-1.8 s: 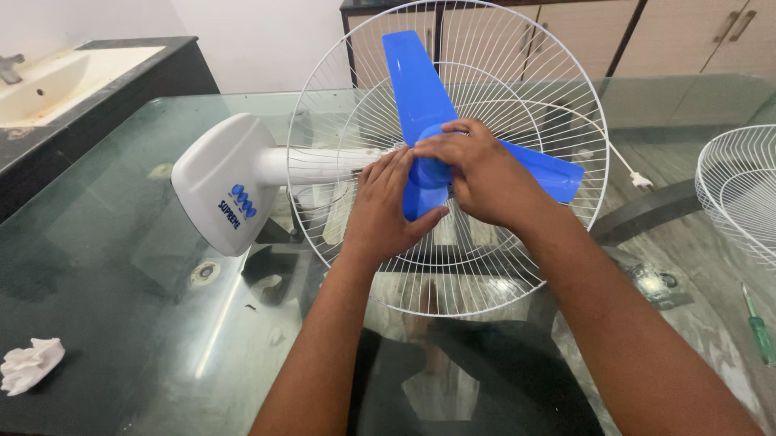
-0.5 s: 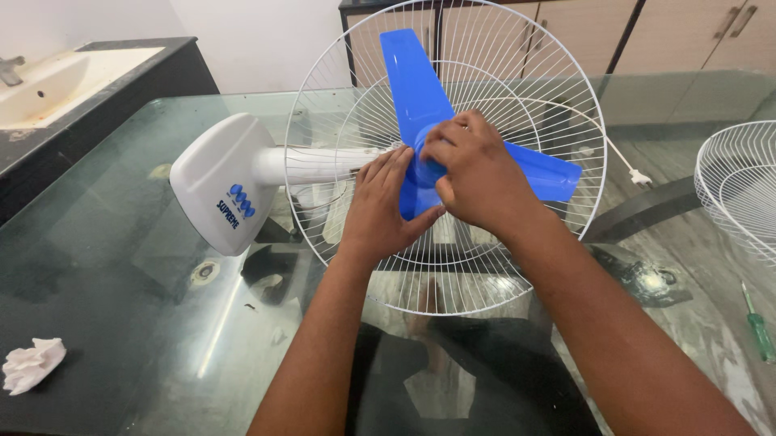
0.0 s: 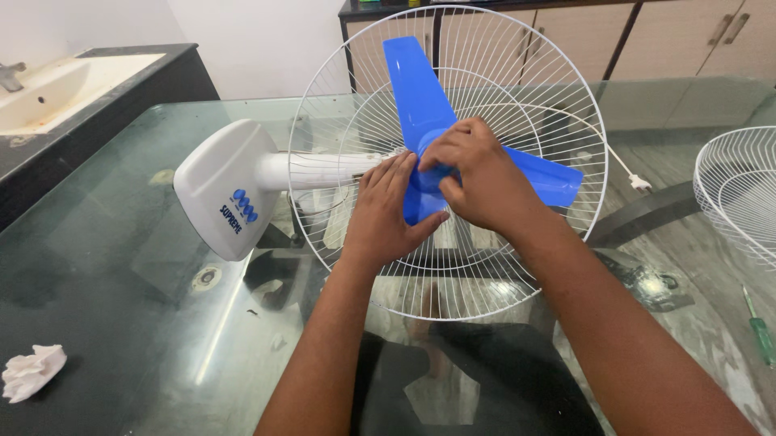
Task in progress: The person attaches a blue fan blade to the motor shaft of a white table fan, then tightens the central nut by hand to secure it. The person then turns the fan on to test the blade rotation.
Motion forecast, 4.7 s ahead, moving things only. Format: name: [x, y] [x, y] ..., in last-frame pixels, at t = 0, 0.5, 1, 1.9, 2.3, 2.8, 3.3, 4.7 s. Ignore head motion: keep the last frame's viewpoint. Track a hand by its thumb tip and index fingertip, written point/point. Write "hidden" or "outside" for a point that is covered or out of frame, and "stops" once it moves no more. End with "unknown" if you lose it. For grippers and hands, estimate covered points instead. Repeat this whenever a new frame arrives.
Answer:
blue three-blade fan propeller: [428, 134] [425, 145] [428, 143] [428, 148] [428, 157] [433, 157] [430, 154] [437, 161]
left hand: [445, 217]/[412, 154] [444, 218]/[411, 153] [445, 219]/[411, 155] [429, 195]/[412, 165] [421, 186]/[413, 164] [408, 188]/[415, 162] [406, 179]/[414, 160] [408, 176]/[404, 149]
right hand: [442, 182]/[426, 164] [449, 182]/[430, 141] [435, 175]/[451, 151] [432, 186]/[441, 151] [443, 202]/[446, 135] [450, 188]/[453, 158] [422, 201]/[452, 161] [450, 192]/[459, 161]

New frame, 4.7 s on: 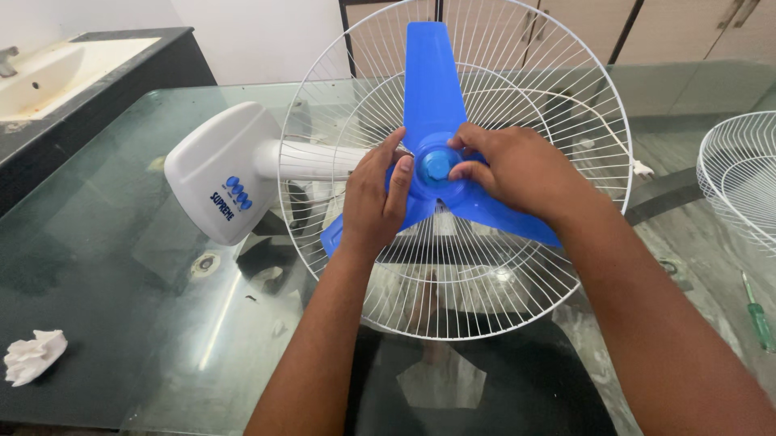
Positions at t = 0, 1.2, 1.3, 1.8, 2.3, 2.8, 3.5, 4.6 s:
left hand: [406, 160]/[403, 131] [412, 173]/[418, 137] [421, 180]/[431, 142] [434, 180]/[436, 129] [456, 174]/[430, 134] [433, 157]/[435, 146] [460, 185]/[425, 118] [445, 182]/[426, 116]
right hand: [450, 176]/[459, 144] [438, 182]/[457, 148] [441, 180]/[458, 148] [623, 127]/[618, 90] [502, 163]/[498, 147] [503, 161]/[496, 147] [502, 155]/[495, 149] [496, 159]/[493, 149]

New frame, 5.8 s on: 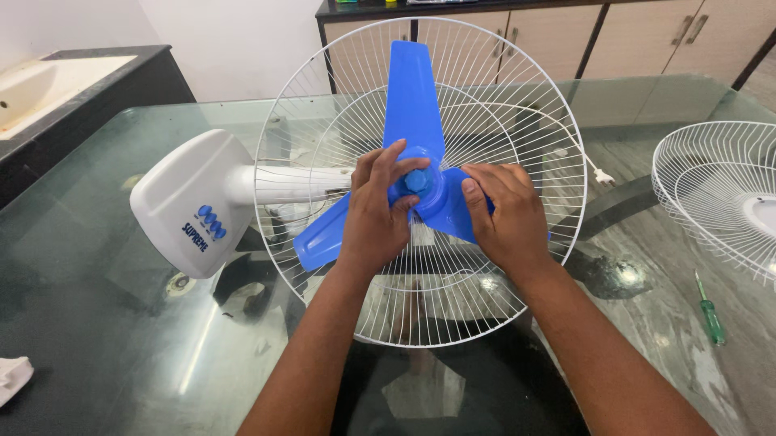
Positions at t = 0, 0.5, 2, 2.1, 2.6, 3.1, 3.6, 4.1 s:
left hand: [415, 196]/[404, 141] [412, 204]/[410, 142] [427, 202]/[386, 135] [424, 204]/[392, 136] [430, 202]/[394, 139] [428, 202]/[388, 138] [427, 201]/[385, 138] [407, 196]/[402, 140]
right hand: [465, 178]/[463, 168] [465, 179]/[465, 169] [465, 179]/[465, 168] [465, 179]/[465, 168] [465, 178]/[467, 168] [465, 178]/[467, 166] [466, 180]/[465, 168] [446, 230]/[442, 160]

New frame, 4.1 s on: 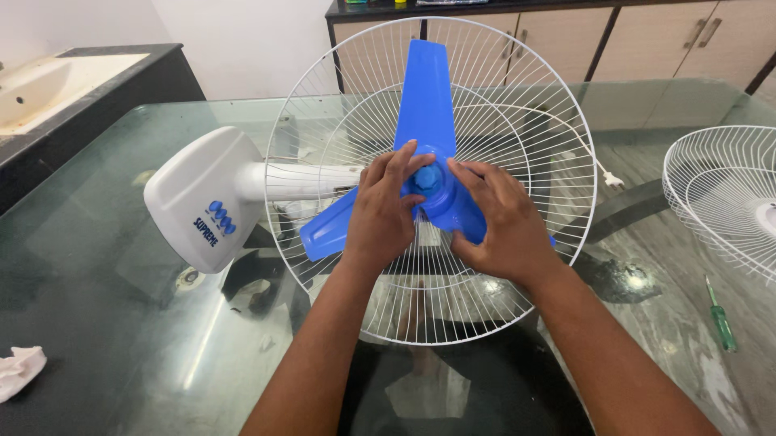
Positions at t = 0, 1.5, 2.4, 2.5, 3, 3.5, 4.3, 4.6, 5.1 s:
blue three-blade fan propeller: [433, 157] [428, 144] [411, 165] [410, 160] [406, 164] [411, 159] [410, 155] stops
blue central nut: [427, 178] [424, 163] [424, 163] [426, 163] [418, 163] [425, 155] stops
left hand: [416, 196]/[413, 141] [419, 196]/[390, 142] [331, 169]/[312, 147] [333, 167]/[311, 150] [417, 196]/[382, 154] [424, 205]/[389, 157] [425, 215]/[399, 171] stops
right hand: [454, 232]/[452, 161] [439, 233]/[461, 168] [423, 171]/[451, 150] [412, 170]/[444, 155] [423, 182]/[422, 149] [430, 164]/[445, 153] [429, 174]/[419, 145] [415, 165]/[432, 142] [415, 162]/[430, 136]

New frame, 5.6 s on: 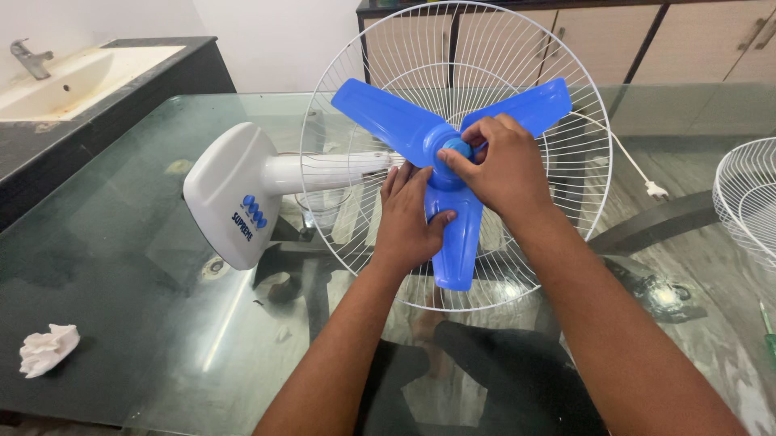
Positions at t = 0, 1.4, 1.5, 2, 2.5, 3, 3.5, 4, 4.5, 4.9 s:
right hand: [443, 159]/[465, 141] [450, 178]/[441, 139] [443, 172]/[457, 130] [446, 175]/[461, 139] [443, 173]/[455, 133] [449, 175]/[464, 129] [446, 176]/[460, 136] [446, 178]/[460, 140] [443, 178]/[470, 140] [445, 180]/[469, 140]

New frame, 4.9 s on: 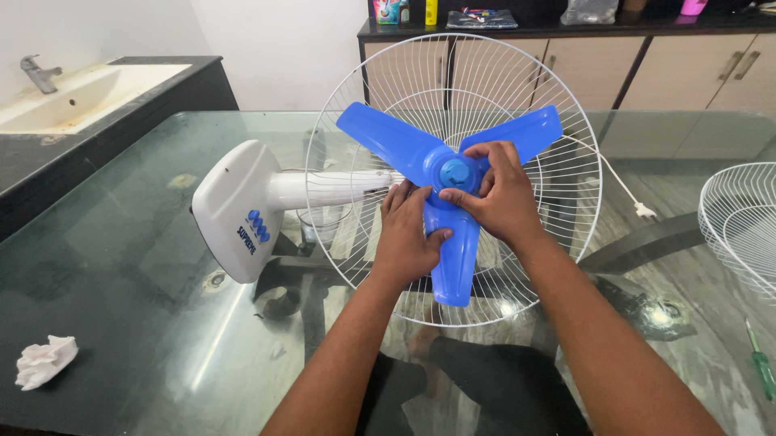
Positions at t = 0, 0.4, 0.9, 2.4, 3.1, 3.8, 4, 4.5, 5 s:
right hand: [444, 198]/[467, 160] [448, 198]/[459, 160] [447, 199]/[455, 155] [451, 198]/[461, 160] [442, 186]/[449, 161] stops

